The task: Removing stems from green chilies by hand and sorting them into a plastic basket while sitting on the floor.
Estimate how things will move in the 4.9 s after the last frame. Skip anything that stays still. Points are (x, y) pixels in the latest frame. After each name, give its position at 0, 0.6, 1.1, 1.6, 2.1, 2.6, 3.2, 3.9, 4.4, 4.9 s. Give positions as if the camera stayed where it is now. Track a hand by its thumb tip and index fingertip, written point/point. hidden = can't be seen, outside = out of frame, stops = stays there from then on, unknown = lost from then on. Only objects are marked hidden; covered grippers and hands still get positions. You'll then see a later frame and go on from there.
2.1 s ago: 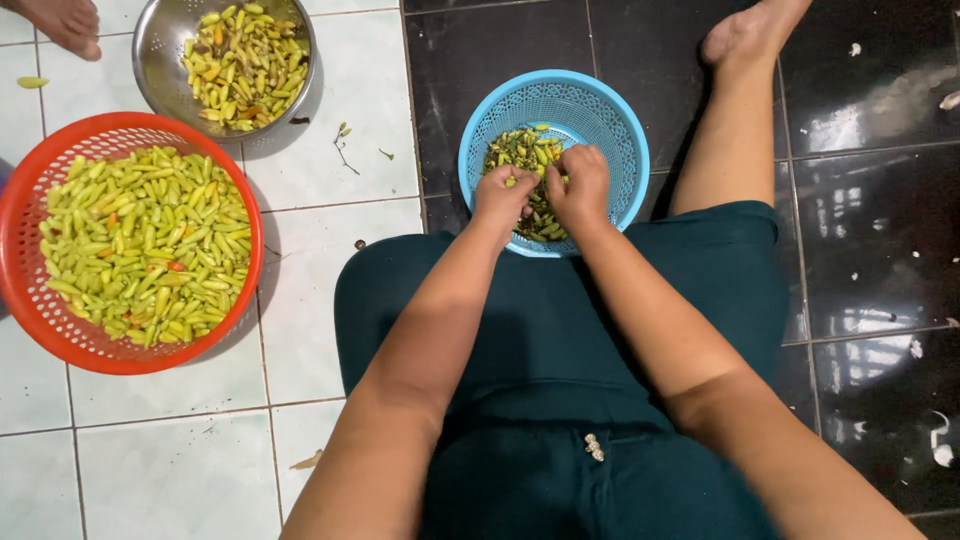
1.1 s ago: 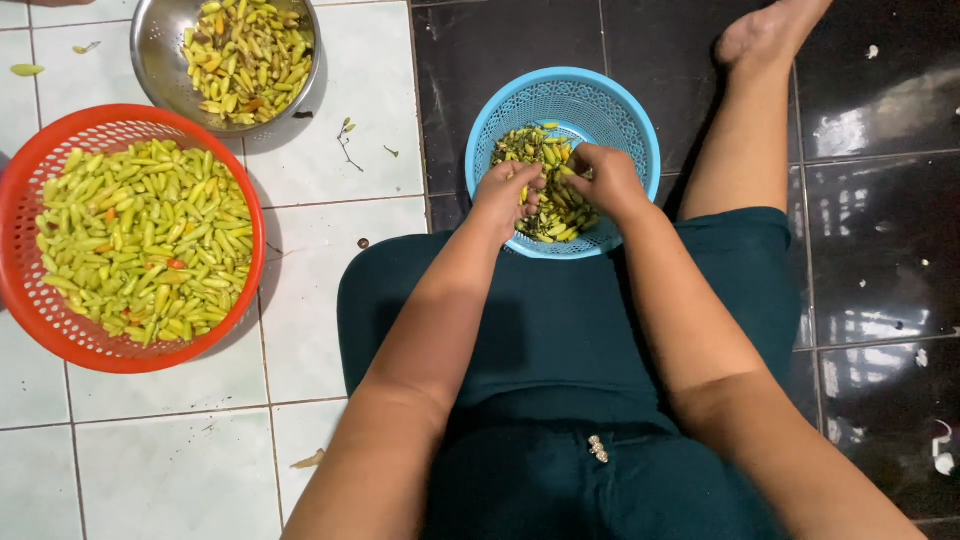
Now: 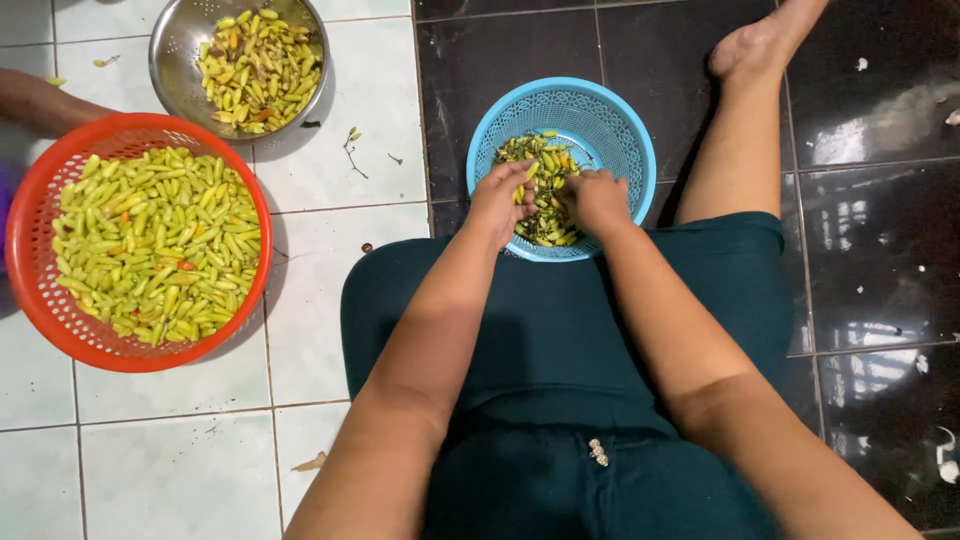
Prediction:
handful of green chilies: (522, 191) (521, 192) (527, 198) (517, 193) (510, 186) (525, 190) (534, 207) (524, 174) (525, 171) (534, 176)
left hand: (525, 170)/(534, 165) (545, 181)/(541, 184) (542, 181)/(537, 188) (521, 175)/(525, 170) (519, 171)/(521, 169) (552, 193)/(545, 195) (554, 188)/(548, 195) (541, 176)/(544, 171) (542, 172)/(542, 172) (547, 180)/(546, 190)
right hand: (566, 200)/(569, 194) (554, 187)/(556, 181) (554, 180)/(560, 187) (538, 212)/(546, 200) (544, 208)/(545, 187) (558, 167)/(568, 173) (583, 170)/(590, 166) (580, 163)/(580, 169) (549, 173)/(553, 163) (561, 155)/(565, 161)

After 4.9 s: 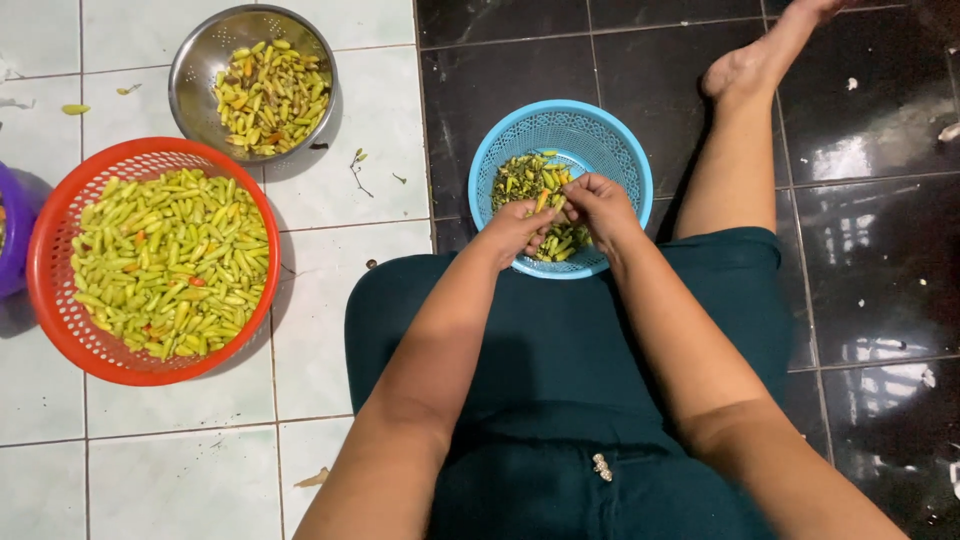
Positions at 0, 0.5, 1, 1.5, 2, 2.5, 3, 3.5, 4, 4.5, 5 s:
handful of green chilies: (540, 206) (531, 203) (536, 188) (535, 183) (537, 180) (538, 188) (538, 176) (533, 170) (404, 148) (490, 189) (516, 197)
left hand: (553, 210)/(552, 219) (546, 205)/(547, 214) (550, 193)/(555, 206) (551, 188)/(556, 194) (549, 184)/(558, 192) (551, 188)/(559, 196) (553, 185)/(561, 194) (538, 171)/(548, 176) (397, 128)/(388, 108) (503, 180)/(508, 170) (531, 192)/(531, 197)
right hand: (566, 185)/(571, 191) (588, 192)/(603, 168) outside outside outside (860, 1)/outside outside outside (852, 6)/outside (546, 199)/(551, 188) (550, 202)/(551, 188)

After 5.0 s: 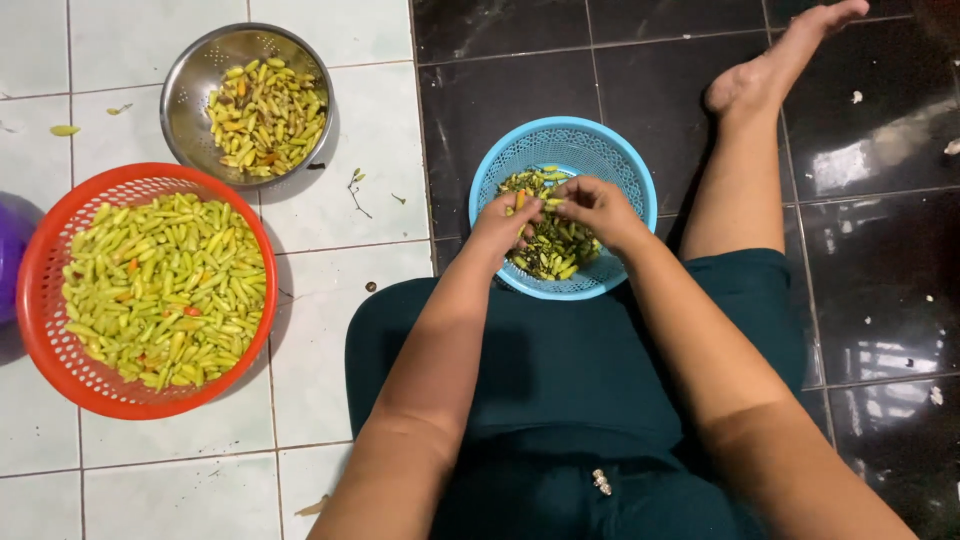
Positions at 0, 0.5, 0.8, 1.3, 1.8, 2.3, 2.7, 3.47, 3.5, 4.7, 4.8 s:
blue plastic basket: (562, 207) (562, 207) (562, 207) (562, 207) (562, 207) (562, 207) (562, 207) (562, 207) (562, 207) (565, 210) (584, 215)
handful of green chilies: (522, 206) (518, 200) (526, 202) (524, 206) (518, 215) (523, 228) (525, 207) (518, 210) (518, 209) hidden hidden
left hand: (537, 200)/(537, 205) (538, 203)/(537, 202) (544, 199)/(544, 204) (538, 210)/(538, 208) (526, 194)/(528, 196) (537, 217)/(537, 218) (550, 210)/(545, 207) (537, 199)/(535, 215) (537, 199)/(534, 214) (495, 237)/(470, 214) (497, 239)/(480, 212)
right hand: (557, 211)/(557, 196) (559, 206)/(562, 208) (560, 205)/(562, 202) (568, 206)/(574, 207) (560, 200)/(567, 186) (573, 214)/(575, 205) (557, 220)/(562, 218) (556, 199)/(565, 216) (557, 199)/(565, 215) (578, 202)/(578, 172) (560, 213)/(562, 172)

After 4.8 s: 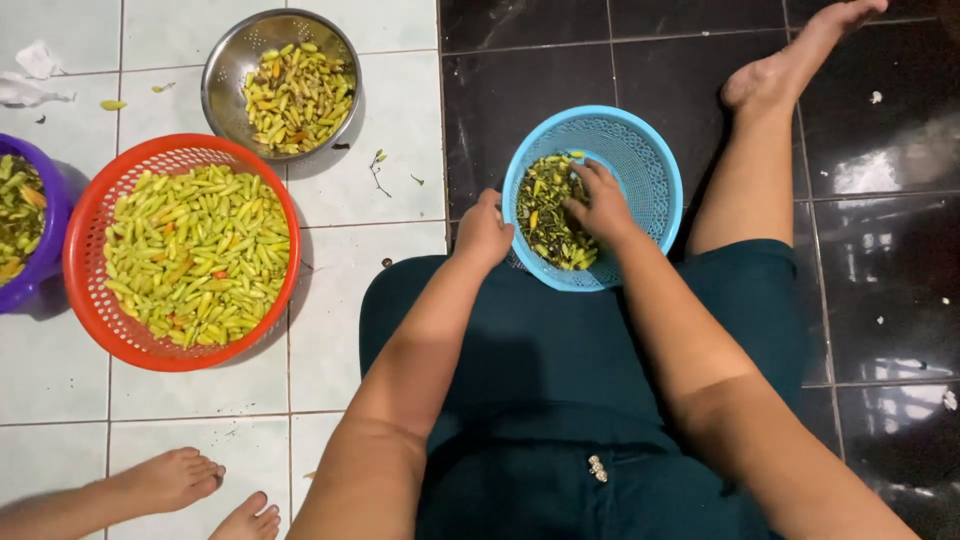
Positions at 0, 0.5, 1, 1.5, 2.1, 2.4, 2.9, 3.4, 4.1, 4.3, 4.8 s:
blue plastic basket: (593, 198) (585, 202) (587, 207) (579, 206) (569, 195) stops
handful of green chilies: hidden hidden hidden hidden (549, 196) (533, 195) (520, 192) (541, 215) (531, 193) (529, 196) (527, 213)
left hand: (505, 223)/(490, 197) (500, 226)/(489, 206) (498, 233)/(486, 213) (491, 235)/(479, 215) (557, 201)/(554, 187) (540, 189)/(542, 187) (528, 181)/(533, 184) (545, 213)/(545, 210) (530, 185)/(533, 187) (525, 186)/(536, 188) (535, 208)/(539, 212)
right hand: (568, 201)/(572, 161) (613, 218)/(614, 212) (546, 201)/(546, 191) (593, 201)/(593, 197) (562, 194)/(563, 193) (556, 194)/(560, 190) (544, 249)/(553, 243) (560, 218)/(558, 216) (568, 200)/(571, 193) (550, 198)/(559, 194) (562, 196)/(557, 183)

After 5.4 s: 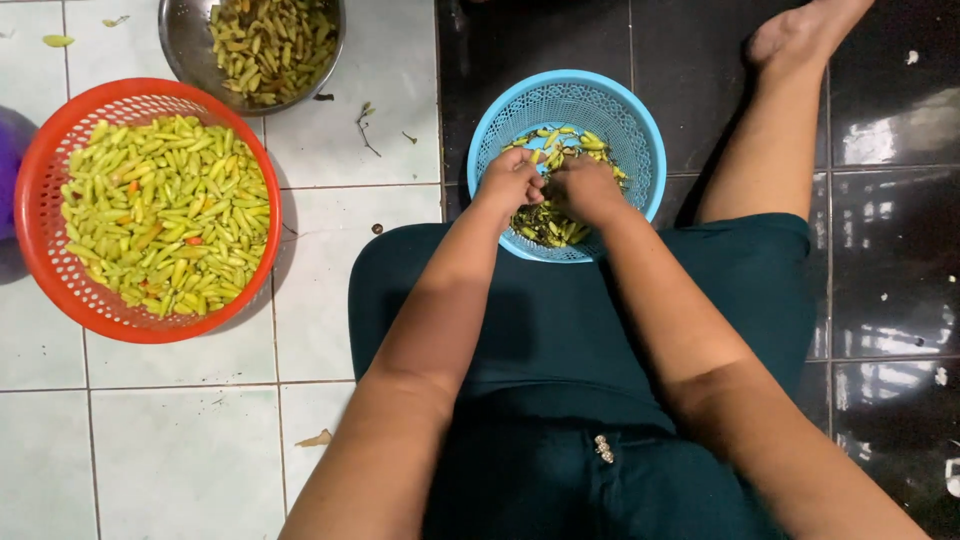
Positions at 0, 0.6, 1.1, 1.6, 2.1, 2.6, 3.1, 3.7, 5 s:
handful of green chilies: (530, 174) (535, 168) (526, 167) (525, 166) (526, 175) (538, 181) (531, 178) (543, 181) (548, 168)
left hand: (532, 165)/(541, 162) (546, 167)/(545, 170) (543, 166)/(542, 166) (534, 160)/(534, 160) (537, 152)/(536, 156) (555, 170)/(555, 174) (536, 144)/(543, 158) (563, 179)/(555, 181) (563, 170)/(555, 172)
right hand: (559, 201)/(558, 190) (561, 173)/(564, 167) (559, 166)/(568, 170) (568, 168)/(574, 170) (568, 183)/(568, 176) (567, 154)/(569, 159) (567, 191)/(566, 176) (573, 167)/(581, 170) (570, 153)/(578, 153)

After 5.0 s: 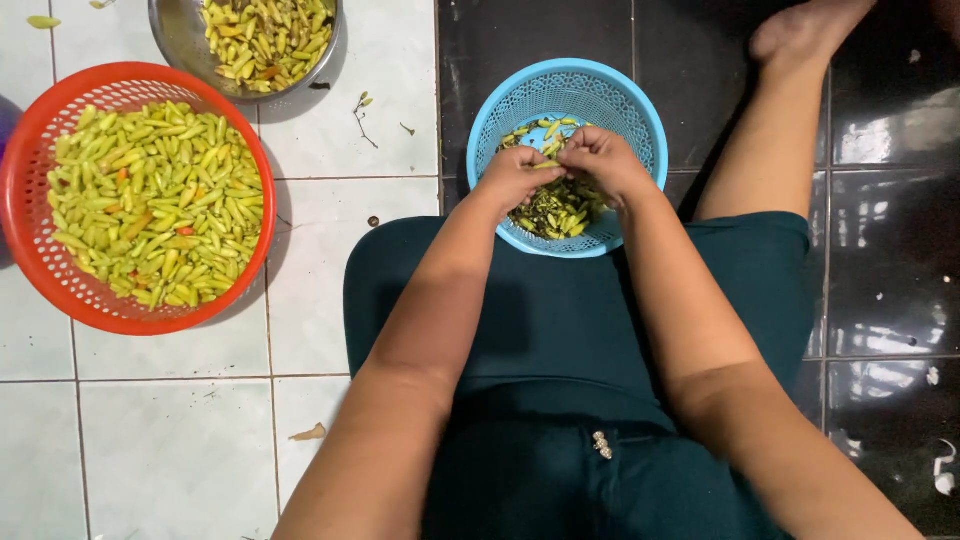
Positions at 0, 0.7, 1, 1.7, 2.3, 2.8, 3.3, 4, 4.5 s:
handful of green chilies: (540, 170) (531, 163) (521, 178) (525, 162) (524, 153) (507, 165) (492, 161) (509, 161) (506, 150)
left hand: (555, 171)/(547, 174) (534, 145)/(543, 158) (538, 149)/(535, 161) (540, 153)/(535, 164) (548, 155)/(542, 163) (520, 133)/(517, 138) (491, 125)/(494, 130) (532, 146)/(527, 151) (528, 148)/(529, 149)
right hand: (562, 154)/(570, 154) (565, 171)/(564, 154) (567, 179)/(570, 166) (564, 143)/(563, 140) (558, 141)/(563, 147) (538, 182)/(536, 164) (519, 204)/(512, 194) (555, 150)/(561, 153) (537, 133)/(544, 147)

